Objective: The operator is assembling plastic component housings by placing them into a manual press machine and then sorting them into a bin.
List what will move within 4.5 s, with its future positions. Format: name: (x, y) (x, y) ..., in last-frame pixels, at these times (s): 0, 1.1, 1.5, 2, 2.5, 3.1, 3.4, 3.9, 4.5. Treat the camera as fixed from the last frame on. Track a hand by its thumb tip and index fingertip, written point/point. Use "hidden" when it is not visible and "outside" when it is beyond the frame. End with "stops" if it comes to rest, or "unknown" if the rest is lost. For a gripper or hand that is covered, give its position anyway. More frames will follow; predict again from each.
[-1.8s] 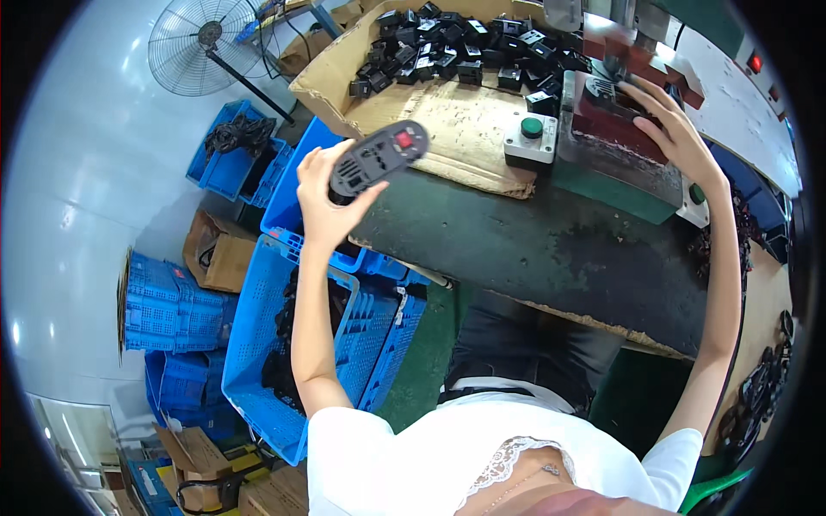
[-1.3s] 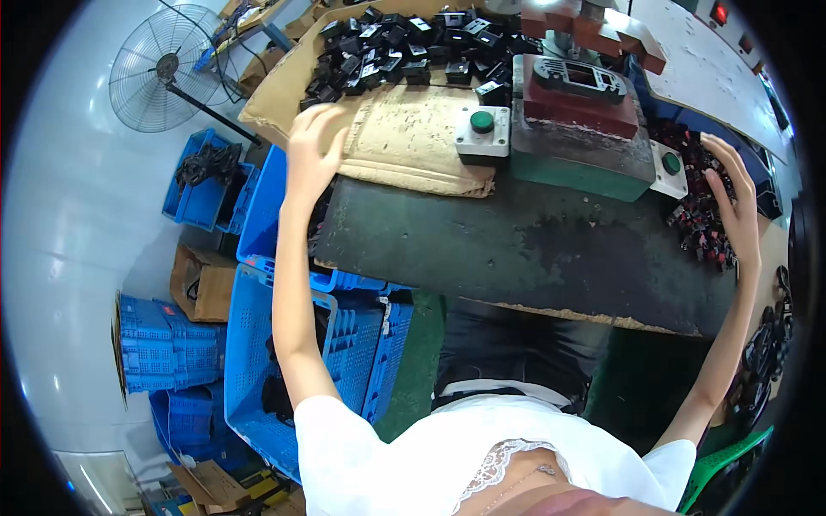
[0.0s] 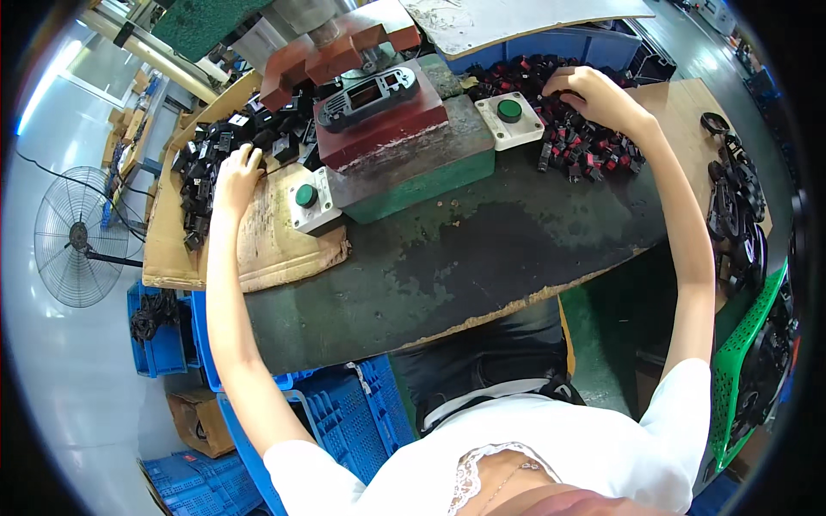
black socket module: (256, 157) (232, 137) (308, 110) (350, 87) (364, 88) stops
small red rocker switch: hidden (543, 75) (535, 94) (439, 49) (396, 71) (391, 77) stops
left hand: (256, 170)/(254, 151) (250, 139)/(241, 124) (312, 123)/(306, 95) (365, 92)/(345, 79) (375, 95)/(363, 73) (316, 167)/(310, 154) (318, 195)/(314, 190) (317, 196)/(312, 196) (305, 201)/(304, 200)
right hand: (563, 96)/(550, 88) (553, 89)/(547, 74) (549, 110)/(529, 91) (448, 61)/(444, 46) (404, 74)/(396, 64) (407, 76)/(398, 66) (438, 64)/(428, 51) (518, 114)/(519, 102) (594, 100)/(586, 75)

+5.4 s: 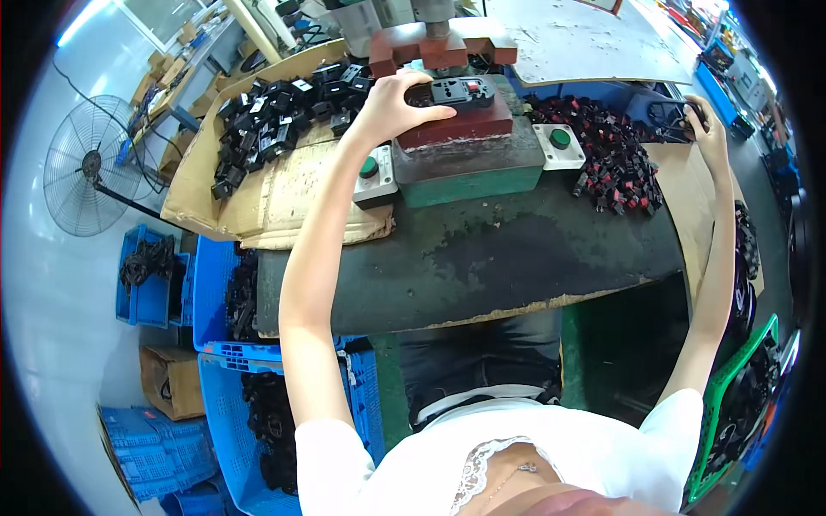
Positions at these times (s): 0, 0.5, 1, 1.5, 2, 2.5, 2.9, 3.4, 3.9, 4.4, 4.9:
black oval plastic housing: (450, 93) (398, 152) (245, 265) (212, 294) hidden hidden hidden hidden hidden hidden hidden
black oval plastic housing: (671, 120) (552, 96) (468, 165) (432, 133) (448, 92) stops
black socket module: (448, 90) (400, 152) (244, 264) (211, 294) hidden hidden hidden hidden hidden hidden hidden
black socket module: hidden hidden hidden hidden hidden (270, 147) (266, 157) (235, 149) (266, 153) (282, 148) (329, 121)
small red rocker switch: (472, 86) (426, 144) (255, 247) (214, 280) hidden hidden hidden hidden hidden hidden hidden
left hand: (449, 115)/(428, 81) (396, 174)/(385, 127) (270, 276)/(225, 252) (230, 301)/(186, 292) (257, 177)/(247, 166) (276, 162)/(266, 135) (269, 165)/(264, 143) (216, 147)/(231, 141) (278, 153)/(273, 143) (297, 146)/(288, 146) (338, 125)/(339, 114)
right hand: (686, 107)/(682, 98) (570, 96)/(559, 63) (496, 178)/(474, 145) (475, 135)/(446, 106) (485, 101)/(464, 72) (449, 105)/(429, 74) (543, 110)/(526, 85) (601, 113)/(594, 105) (586, 102)/(572, 95) (574, 110)/(565, 103) (581, 108)/(574, 97)

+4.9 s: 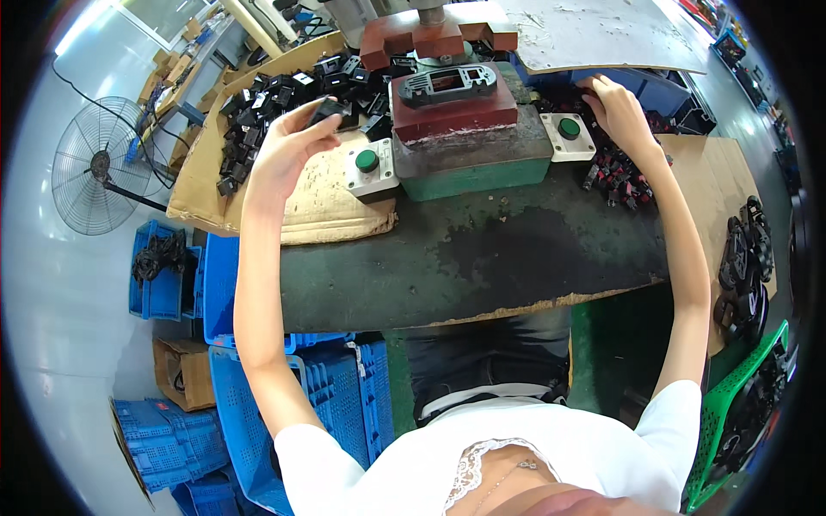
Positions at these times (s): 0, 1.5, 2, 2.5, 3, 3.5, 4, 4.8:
black oval plastic housing: (447, 85) (447, 85) (447, 85) (447, 85) (447, 85) (447, 85) (444, 85) (493, 131)
black oval plastic housing: hidden hidden hidden hidden hidden hidden (753, 217) (748, 162)
black socket module: (328, 114) (448, 75) (447, 76) (445, 78) (445, 78) (445, 78) (444, 81) (495, 131)
small red rocker switch: (583, 89) (475, 65) (475, 69) (473, 72) (473, 72) (473, 72) (469, 77) (538, 131)
left hand: (335, 118)/(337, 107) (450, 90)/(443, 64) (452, 98)/(449, 70) (365, 178)/(361, 175) (365, 173)/(360, 158) (363, 171)/(363, 150) (421, 100)/(410, 74) (475, 162)/(462, 94)
right hand: (593, 96)/(585, 85) (478, 73)/(473, 61) (481, 75)/(475, 62) (573, 132)/(571, 122) (574, 137)/(576, 127) (715, 155)/(715, 138) (744, 223)/(745, 221) (757, 154)/(743, 149)

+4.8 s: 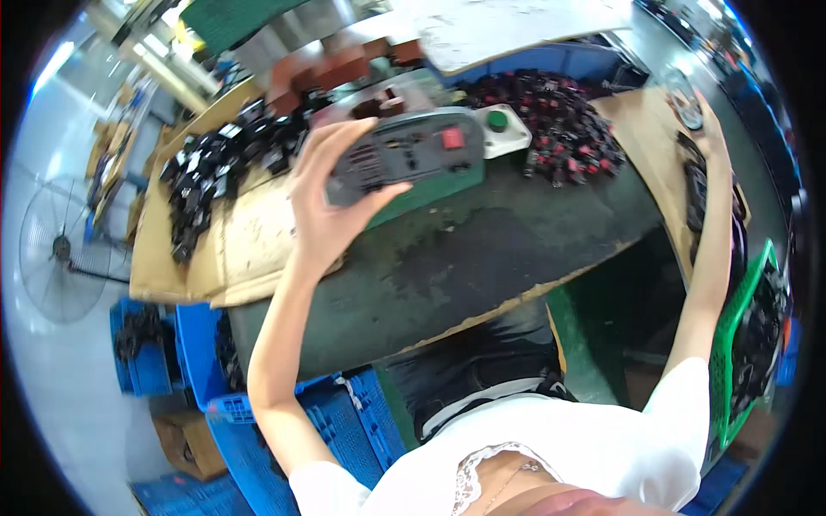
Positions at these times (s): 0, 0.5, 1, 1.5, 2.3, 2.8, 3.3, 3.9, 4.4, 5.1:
black oval plastic housing: (405, 152) (362, 163) (276, 215) (178, 306) hidden hidden hidden hidden hidden hidden
black oval plastic housing: (683, 99) (591, 73) (391, 132) (363, 107) stops
black socket module: (408, 151) (360, 162) (282, 210) (182, 300) hidden hidden hidden hidden hidden hidden
black socket module: hidden hidden hidden hidden hidden (253, 166) (212, 175) (246, 152) (296, 109) (351, 102)
small red rocker switch: (452, 138) (400, 134) (311, 181) (186, 279) hidden hidden hidden hidden hidden hidden
left hand: (399, 185)/(369, 122) (368, 201)/(322, 145) (301, 238)/(252, 190) (203, 314)/(162, 299) (216, 226)/(211, 211) (271, 171)/(245, 153) (193, 170)/(217, 166) (259, 158)/(246, 142) (293, 122)/(285, 105) (355, 114)/(345, 90)
right hand: (691, 89)/(675, 89) (598, 67)/(582, 18) (412, 155)/(445, 128) (391, 115)/(359, 98) (511, 76)/(503, 70) (556, 59)/(550, 59) (530, 118)/(515, 106) (525, 108)/(510, 100) (515, 106)/(513, 91) (515, 96)/(517, 78)

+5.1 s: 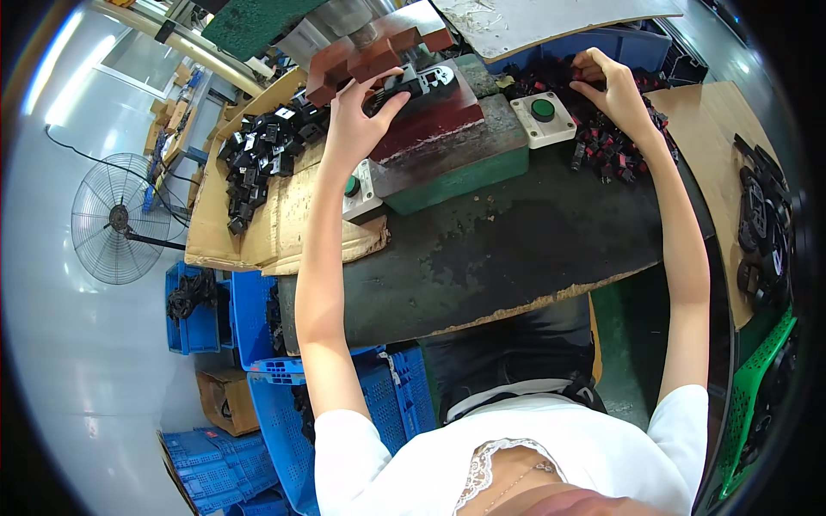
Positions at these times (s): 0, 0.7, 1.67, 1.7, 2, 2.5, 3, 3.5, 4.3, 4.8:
black oval plastic housing: (410, 90) (410, 90) (410, 90) (410, 90) (410, 90) (410, 90) (410, 90) (408, 91) (427, 173) (371, 236)
black oval plastic housing: hidden hidden hidden hidden hidden hidden hidden hidden (736, 112) (555, 75)
black socket module: (401, 85) (402, 90) (402, 90) (402, 90) (402, 90) (402, 90) (405, 89) (407, 88) (416, 180) (358, 239)
small red rocker switch: (577, 75) (545, 78) (428, 74) (428, 74) (428, 79) (428, 79) (428, 79) (424, 82) (452, 172) (380, 221)
left hand: (408, 96)/(397, 72) (376, 132)/(369, 108) (363, 180)/(358, 179) (363, 179)/(358, 178) (367, 184)/(358, 181) (374, 196)/(359, 192) (349, 180)/(343, 176) (404, 117)/(383, 90) (429, 194)/(405, 143) (394, 259)/(356, 224)
right hand: (575, 83)/(577, 63) (556, 91)/(556, 69) (448, 76)/(440, 64) (448, 76)/(439, 63) (500, 64)/(494, 57) (563, 115)/(554, 98) (554, 116)/(553, 102) (605, 123)/(597, 106) (732, 122)/(739, 109) (544, 99)/(521, 55)

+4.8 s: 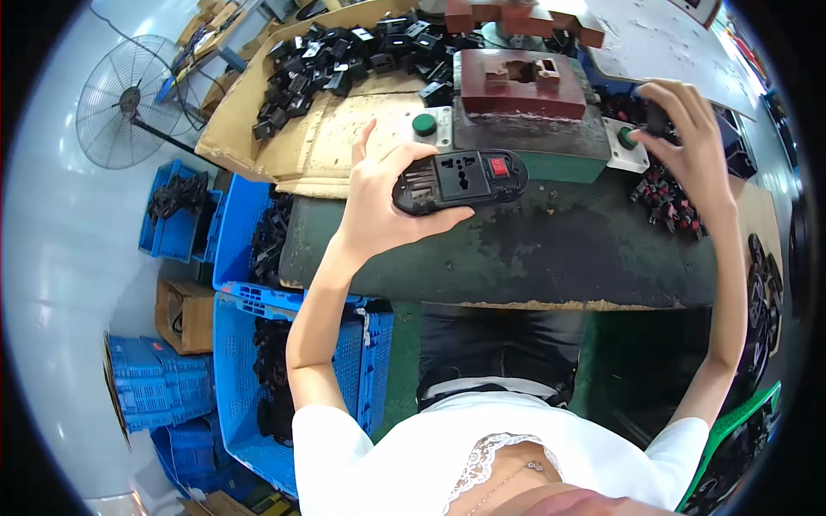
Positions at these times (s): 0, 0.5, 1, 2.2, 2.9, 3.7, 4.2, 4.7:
black oval plastic housing: (460, 179) (398, 187) (297, 209) hidden hidden hidden hidden hidden
black oval plastic housing: (658, 119) (513, 88) (528, 67) stops
black socket module: (460, 175) (398, 184) (295, 208) hidden hidden hidden hidden hidden
black socket module: hidden hidden hidden (326, 91) (335, 60) (446, 48) (505, 51) (517, 59)
small red rocker switch: (498, 166) (426, 169) (309, 192) hidden hidden hidden hidden hidden
small red rocker switch: hidden hidden hidden hidden hidden hidden (649, 150) (659, 131)
left hand: (462, 213)/(436, 162) (411, 217)/(379, 164) (314, 224)/(277, 195) (333, 106)/(332, 93) (332, 64)/(330, 55) (446, 56)/(433, 22) (502, 71)/(499, 35) (508, 59)/(504, 32)
right hand: (645, 133)/(649, 90) (532, 105)/(542, 71) (550, 79)/(540, 39) (521, 72)/(509, 39) (529, 81)/(526, 46) (668, 134)/(667, 125) (649, 169)/(642, 151) (659, 134)/(658, 127)

